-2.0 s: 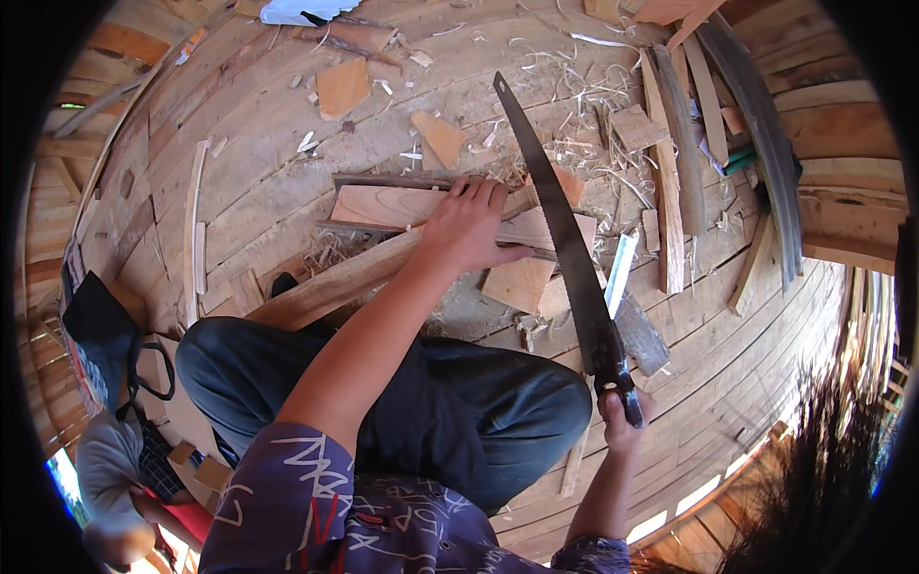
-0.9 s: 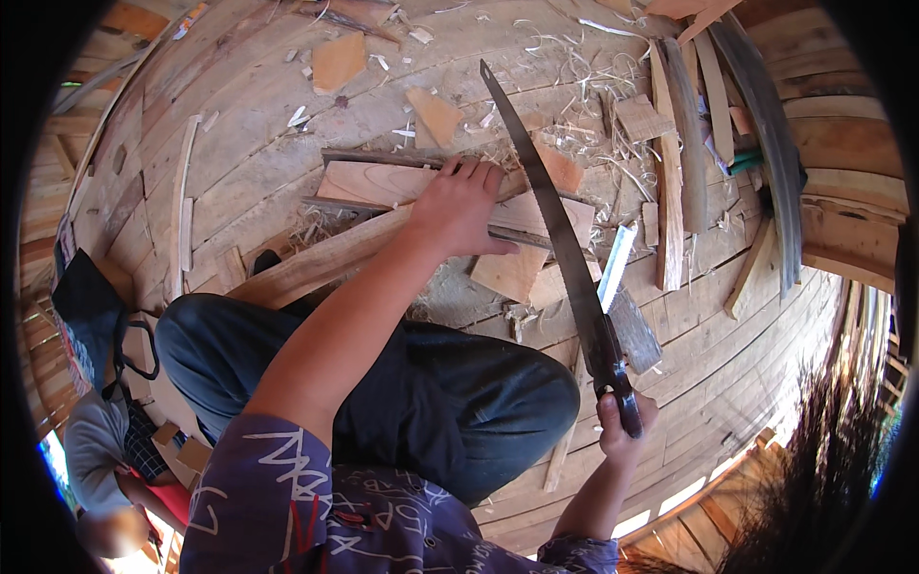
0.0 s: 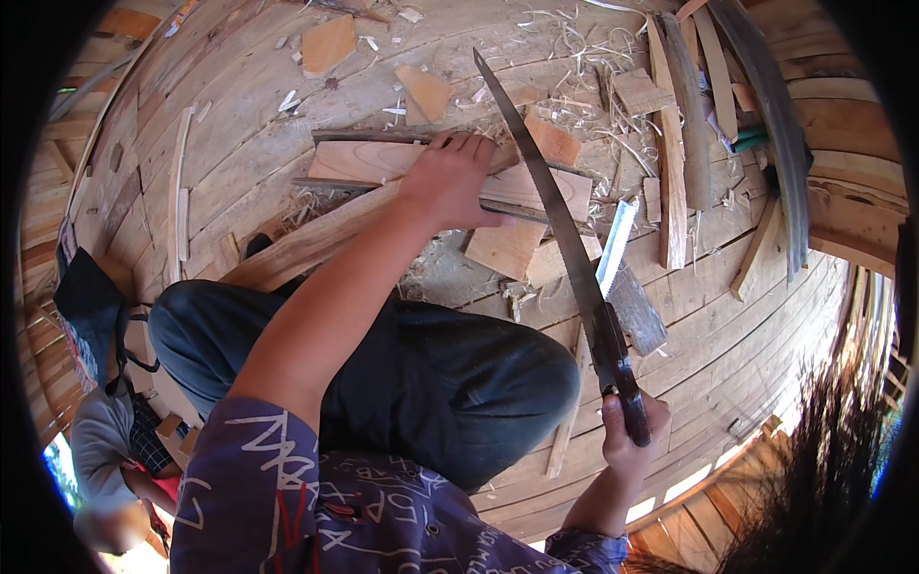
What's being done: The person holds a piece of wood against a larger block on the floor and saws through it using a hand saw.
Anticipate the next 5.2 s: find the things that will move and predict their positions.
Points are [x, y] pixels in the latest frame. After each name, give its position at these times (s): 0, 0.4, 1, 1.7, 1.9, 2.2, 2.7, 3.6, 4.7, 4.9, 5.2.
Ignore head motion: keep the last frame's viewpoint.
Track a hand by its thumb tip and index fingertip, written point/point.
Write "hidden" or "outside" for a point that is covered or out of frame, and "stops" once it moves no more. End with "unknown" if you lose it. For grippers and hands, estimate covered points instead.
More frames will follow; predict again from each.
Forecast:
hand saw with dark blade: [572, 251] [579, 256] [586, 265] [591, 265] [583, 244] [591, 248] [590, 244] [591, 252] [581, 237] [599, 258] [585, 231]
right hand: [602, 397]/[614, 420] [607, 408]/[615, 426] [617, 426]/[621, 441] [624, 441]/[628, 449] [613, 412]/[623, 430] [622, 414]/[623, 428] [621, 410]/[626, 428] [633, 435]/[633, 452] [629, 402]/[632, 429] [645, 440]/[648, 450] [640, 391]/[642, 421]

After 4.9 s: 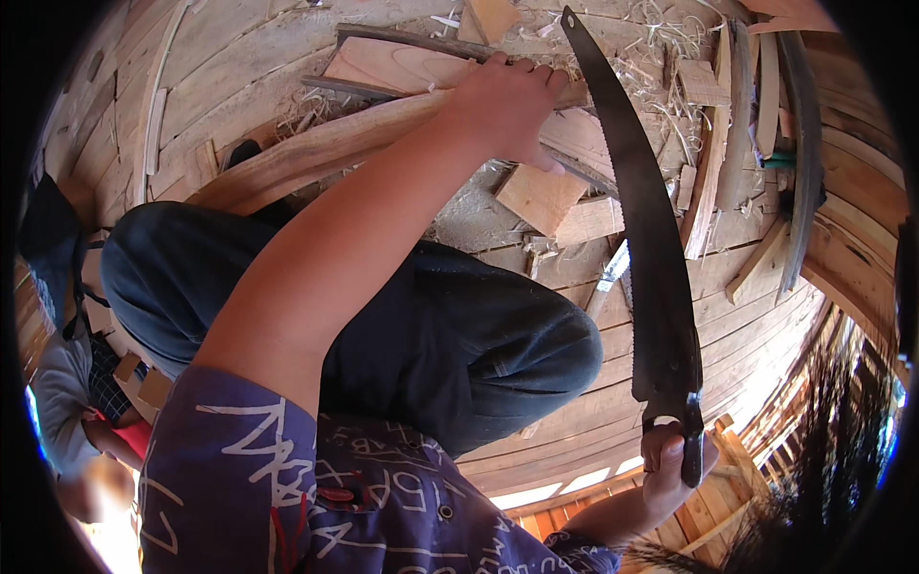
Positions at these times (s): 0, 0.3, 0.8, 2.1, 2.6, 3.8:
hand saw with dark blade: [650, 237] [644, 205] [644, 207] [645, 198] [641, 201] [642, 182]
right hand: [673, 432]/[662, 439] [676, 384]/[662, 410] [673, 395]/[656, 420] [681, 382]/[660, 409] [686, 388]/[660, 410] [685, 349]/[661, 379]

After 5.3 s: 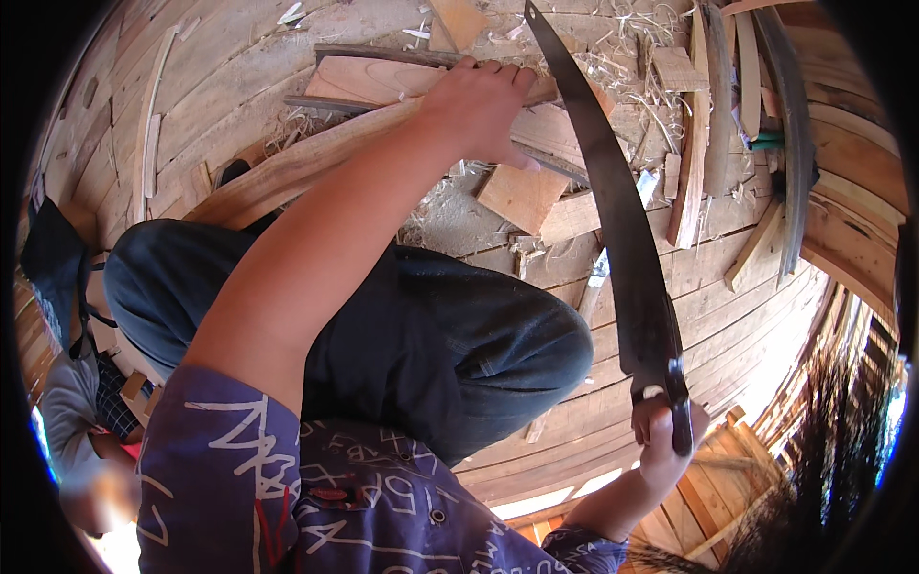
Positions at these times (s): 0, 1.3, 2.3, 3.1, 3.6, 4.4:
hand saw with dark blade: [623, 222] [631, 258] [634, 205] [638, 217] [638, 209] [632, 190]
right hand: [660, 415]/[645, 425] [668, 451]/[647, 453] [690, 403]/[677, 416] [691, 424]/[663, 434] [705, 414]/[667, 424] [702, 390]/[669, 404]

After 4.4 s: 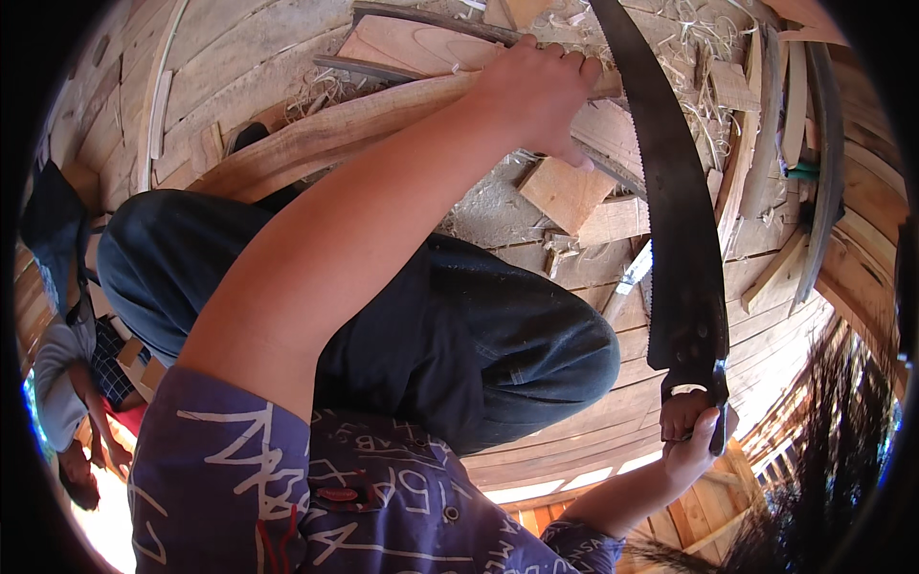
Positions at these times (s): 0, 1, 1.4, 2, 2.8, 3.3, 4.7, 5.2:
hand saw with dark blade: [678, 204] [677, 210] [684, 230] [673, 202] [686, 234] [690, 243] [668, 172] [676, 173]
right hand: [720, 419]/[683, 423] [711, 424]/[685, 422] [718, 443]/[681, 442] [707, 399]/[675, 408] [712, 453]/[688, 444] [717, 458]/[684, 450] [728, 356]/[685, 369] [731, 346]/[689, 365]

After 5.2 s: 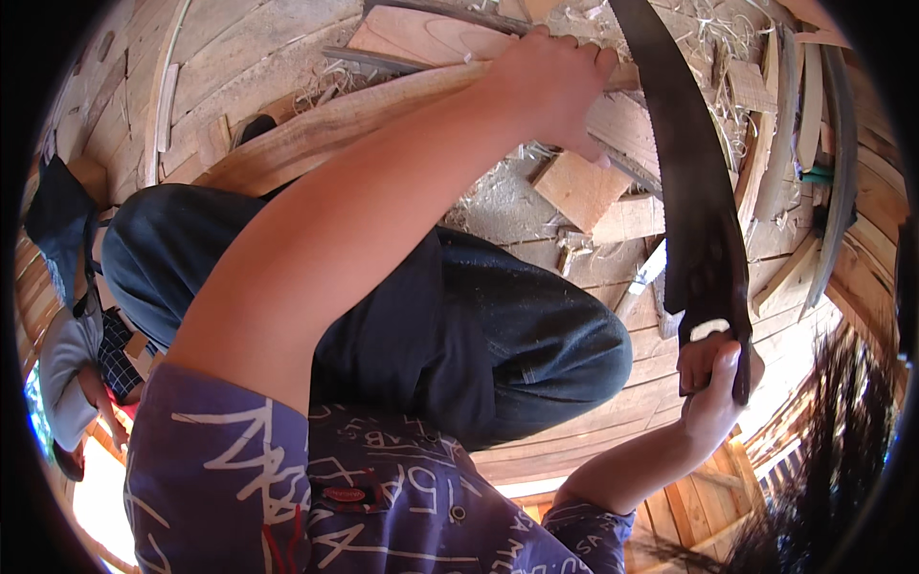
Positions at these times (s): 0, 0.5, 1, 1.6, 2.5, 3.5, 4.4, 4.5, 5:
hand saw with dark blade: [692, 169] [681, 156] [705, 231] [704, 270] [712, 255] [700, 269] [693, 205] [695, 241] [695, 269]
right hand: [744, 351]/[700, 367] [724, 323]/[699, 353] [733, 471]/[714, 459] [720, 522]/[692, 507] [733, 502]/[713, 487] [712, 510]/[688, 498] [732, 405]/[696, 408] [709, 470]/[682, 468] [706, 505]/[680, 492]

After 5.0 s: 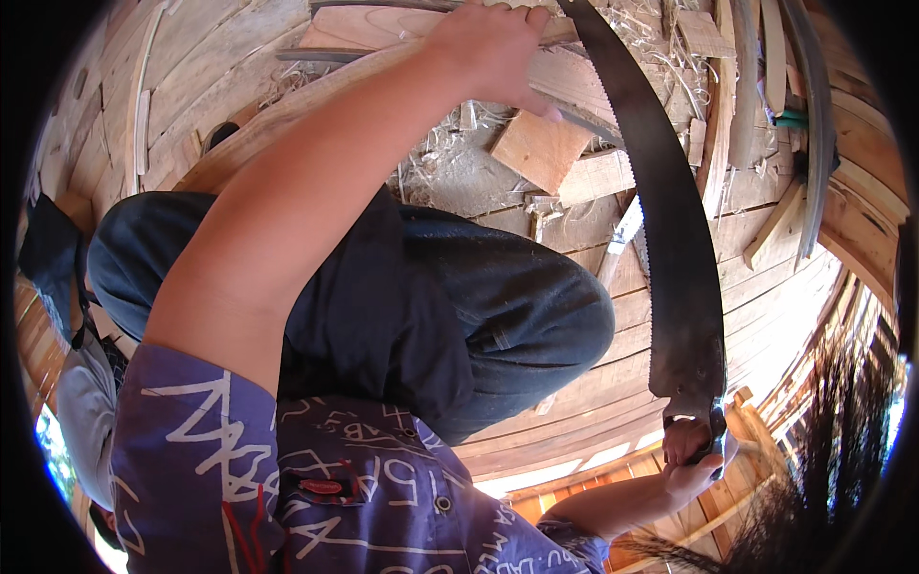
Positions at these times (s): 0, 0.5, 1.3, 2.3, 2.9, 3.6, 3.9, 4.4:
hand saw with dark blade: [673, 218] [680, 236] [668, 173] [662, 139] [668, 150] [652, 136] [646, 122] [654, 158]
left hand: [544, 109]/[528, 25] [535, 105]/[521, 24] [547, 115]/[547, 28] [547, 119]/[537, 33] [545, 111]/[540, 24] [545, 111]/[532, 27] stops
right hand: [721, 468]/[691, 459] [714, 493]/[695, 478] [738, 380]/[713, 398] [751, 327]/[722, 346] [750, 355]/[716, 368] [722, 327]/[699, 347] [715, 299]/[700, 334] [704, 376]/[693, 380]

